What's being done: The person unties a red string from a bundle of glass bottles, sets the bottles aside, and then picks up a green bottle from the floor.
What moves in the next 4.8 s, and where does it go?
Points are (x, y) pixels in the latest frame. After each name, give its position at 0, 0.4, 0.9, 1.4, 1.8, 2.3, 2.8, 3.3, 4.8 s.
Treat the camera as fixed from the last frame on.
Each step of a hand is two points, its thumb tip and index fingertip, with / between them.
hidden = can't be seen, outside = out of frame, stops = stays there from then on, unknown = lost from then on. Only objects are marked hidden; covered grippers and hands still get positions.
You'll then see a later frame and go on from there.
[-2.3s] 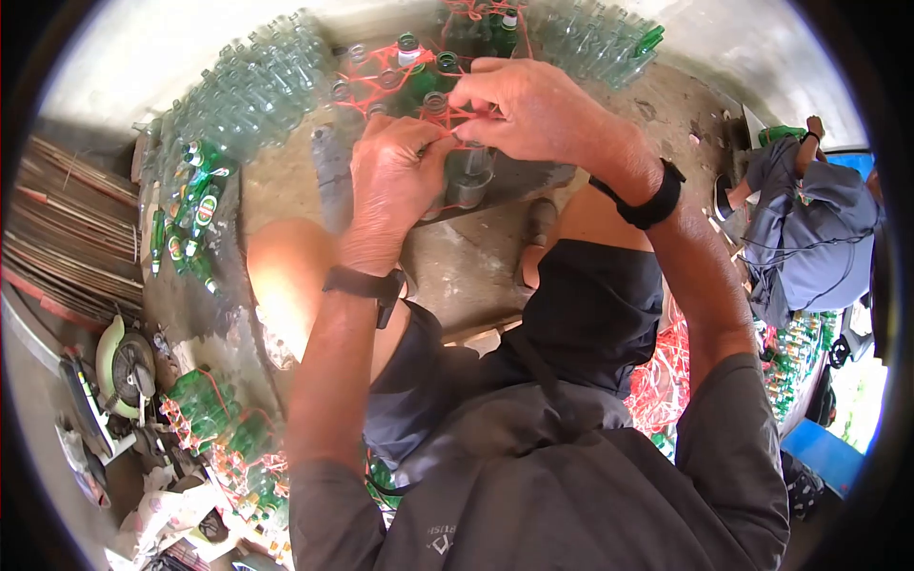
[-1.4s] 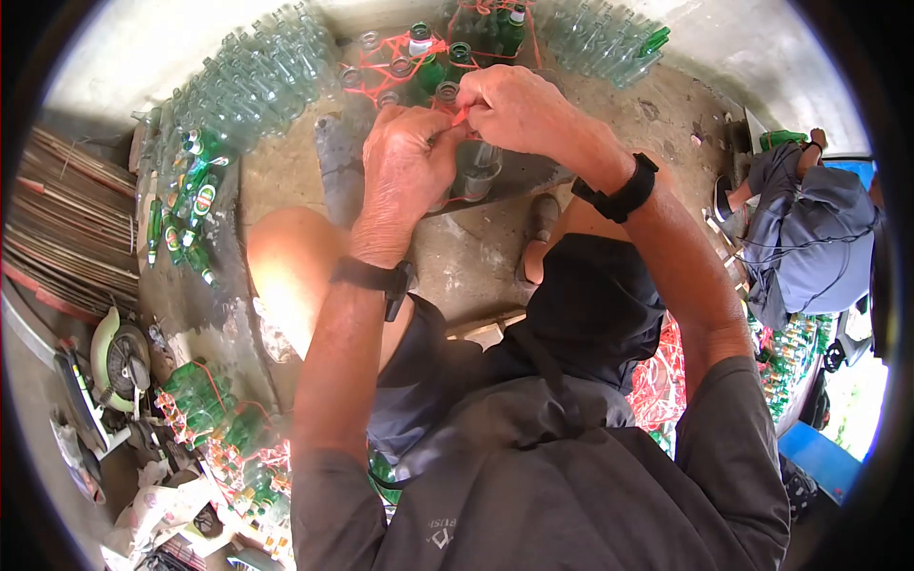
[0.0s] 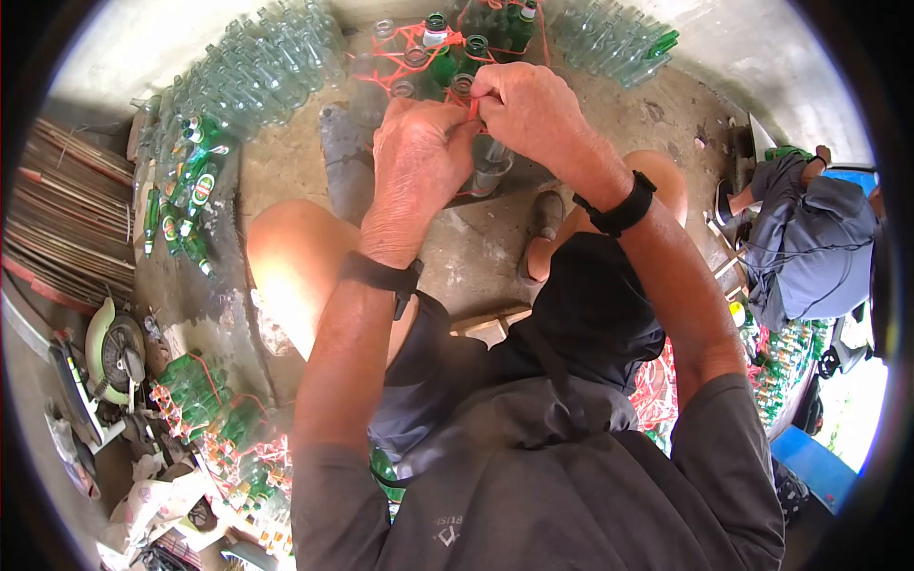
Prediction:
left hand: (473, 124)/(467, 116) (469, 124)/(466, 115) (473, 126)/(474, 110) (465, 124)/(470, 114) (466, 124)/(467, 116) (466, 123)/(466, 113) (468, 121)/(466, 112) (460, 121)/(459, 114) (457, 114)/(458, 108)
right hand: (490, 97)/(480, 95) (487, 99)/(481, 96) (486, 116)/(472, 110) (495, 108)/(478, 103) (494, 112)/(477, 106) (493, 105)/(481, 102) (489, 107)/(484, 103) (489, 111)/(483, 106) (491, 117)/(483, 118)

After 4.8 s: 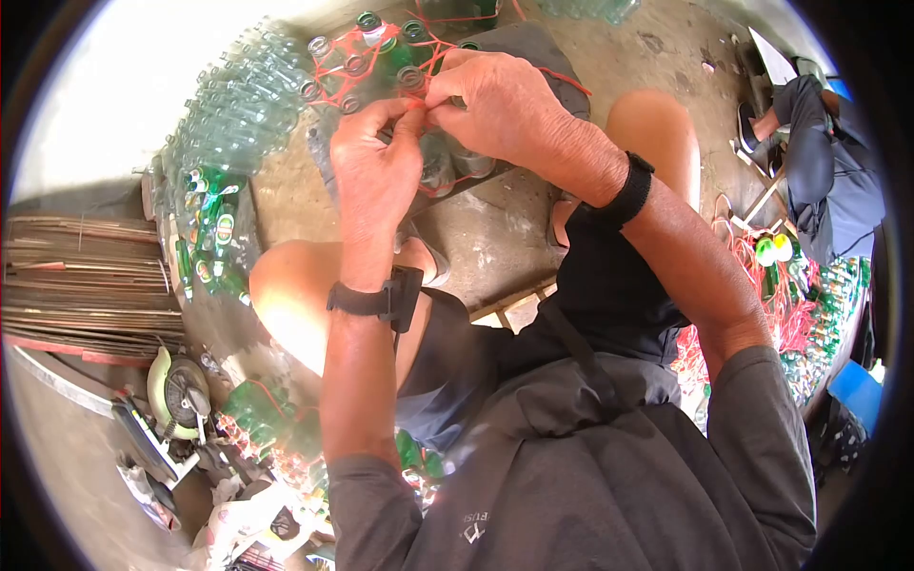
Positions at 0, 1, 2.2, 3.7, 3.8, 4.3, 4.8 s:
red plastic string: (420, 101) (424, 98) (421, 94) (423, 95) (426, 101) (437, 133) (438, 135)
right hand: (445, 104)/(439, 107) (444, 95)/(444, 91) (440, 117)/(437, 115) (437, 138)/(439, 131) (438, 153)/(441, 144) (458, 203)/(458, 199) (457, 215)/(453, 208)

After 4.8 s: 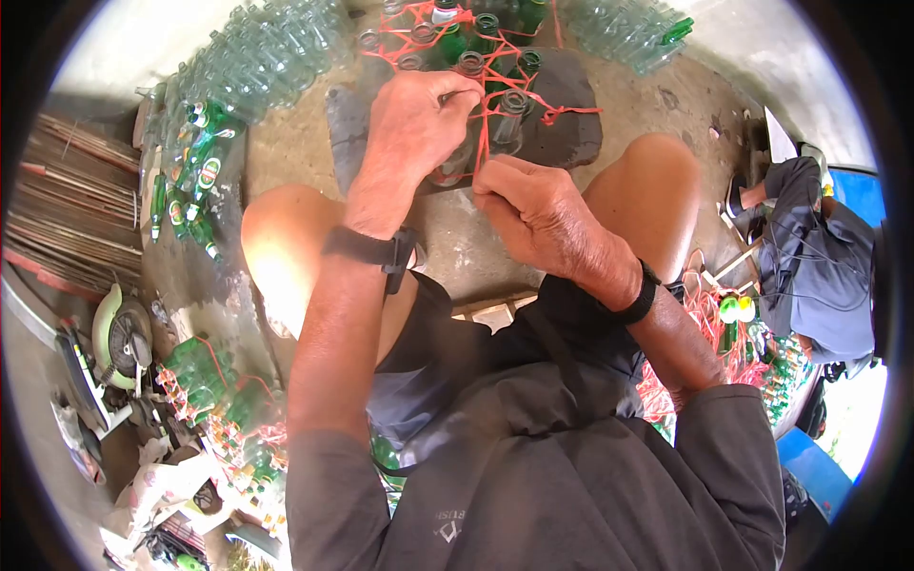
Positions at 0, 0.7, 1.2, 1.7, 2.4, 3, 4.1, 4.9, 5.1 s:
bundle of glass bottles tied with red string: (460, 71) (460, 71) (460, 71) (460, 71) (460, 71) (460, 71) (460, 71) (460, 71) (438, 71)
left hand: (468, 94)/(469, 90) (468, 96)/(472, 89) (473, 101)/(471, 91) (432, 14)/outside unknown
right hand: (486, 198)/(486, 190) (484, 207)/(490, 201) (604, 214)/(615, 183) unknown

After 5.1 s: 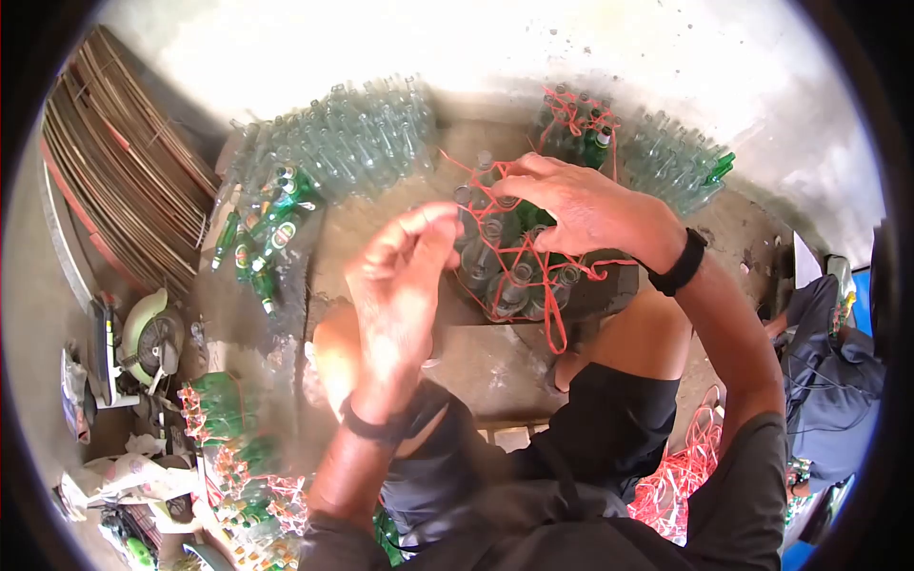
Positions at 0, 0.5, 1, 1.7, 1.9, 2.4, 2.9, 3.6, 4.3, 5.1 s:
bundle of glass bottles tied with red string: (514, 240) (521, 237) (524, 236) (511, 207) (503, 171) (493, 112) (490, 112) (491, 125) stops
red plastic string: (544, 274) (551, 279) (555, 293) (565, 268) (560, 223) (527, 125) (504, 125) (494, 140) (494, 133) (492, 117)
left hand: (446, 224)/(453, 210) (448, 184)/(455, 176) (439, 181)/(446, 171) (462, 182)/(468, 168) (479, 185)/(483, 172) (493, 195)/(499, 186) (490, 198)/(497, 192) (501, 203)/(505, 192) (501, 210)/(504, 194) (494, 215)/(499, 207)
right hand: (548, 236)/(508, 194) (538, 249)/(491, 206) (532, 246)/(496, 210) (531, 224)/(501, 194) (529, 184)/(502, 153) (514, 93)/(495, 67) (496, 100)/(484, 77) (491, 124)/(483, 103) (491, 118)/(488, 96) (418, 134)/(408, 114)

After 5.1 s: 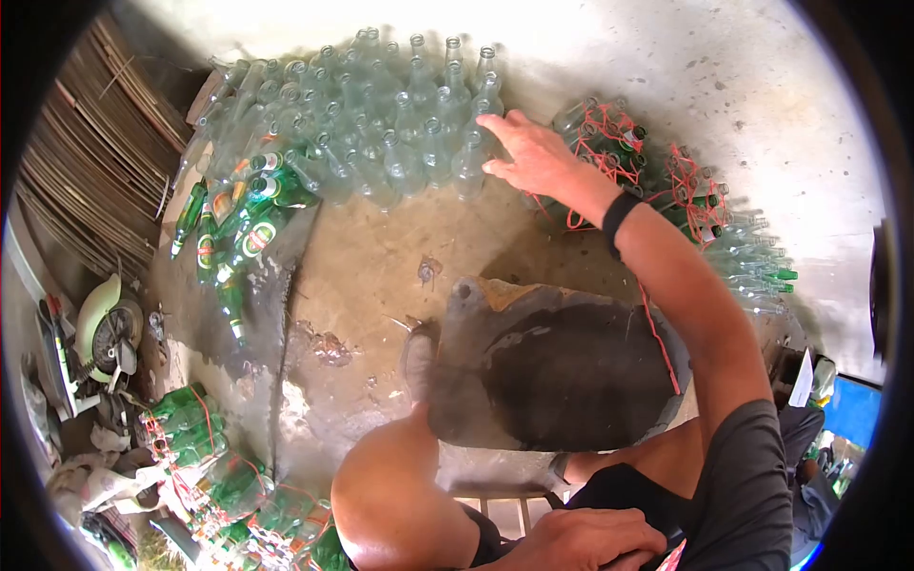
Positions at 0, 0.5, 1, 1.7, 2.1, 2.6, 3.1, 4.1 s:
clear glass bottle: (470, 161) (472, 169) (496, 173) (569, 377) (572, 375) (579, 349) (568, 376) (568, 376)
left hand: (644, 558)/(655, 549) (639, 558)/(653, 551) (638, 560)/(647, 555) (621, 545)/(625, 536) (625, 518)/(633, 510) (621, 487)/(631, 479) (532, 352)/(529, 313) (478, 123)/(480, 90)
right hand: (493, 162)/(484, 121) (471, 159)/(473, 142) (511, 148)/(531, 137) (604, 404)/(627, 392) (607, 415)/(631, 391) (604, 425)/(627, 385) (747, 428)/(764, 405) (662, 523)/(677, 501)

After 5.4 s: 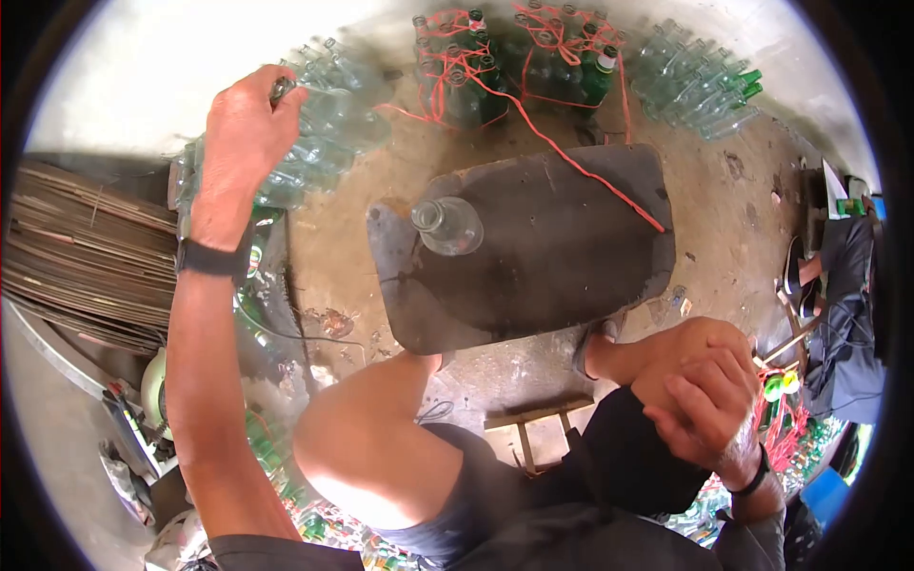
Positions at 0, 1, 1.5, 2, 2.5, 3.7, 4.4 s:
red plastic string: (457, 66) (457, 66) (457, 66) (457, 66) (457, 66) (486, 75) (454, 69)
clear glass bottle: (336, 113) (523, 191) (521, 216) (524, 223) (519, 215) stops
left hand: (300, 93)/(289, 81) (524, 179)/(525, 146) (518, 201)/(516, 173) (523, 207)/(521, 171) (537, 224)/(526, 175) (310, 131)/(294, 118) (317, 96)/(315, 79)
right hand: (655, 407)/(674, 390) (667, 410)/(686, 399) (667, 408)/(687, 398) (665, 408)/(684, 398) (664, 407)/(681, 397) (706, 132)/(709, 124) (685, 370)/(701, 326)

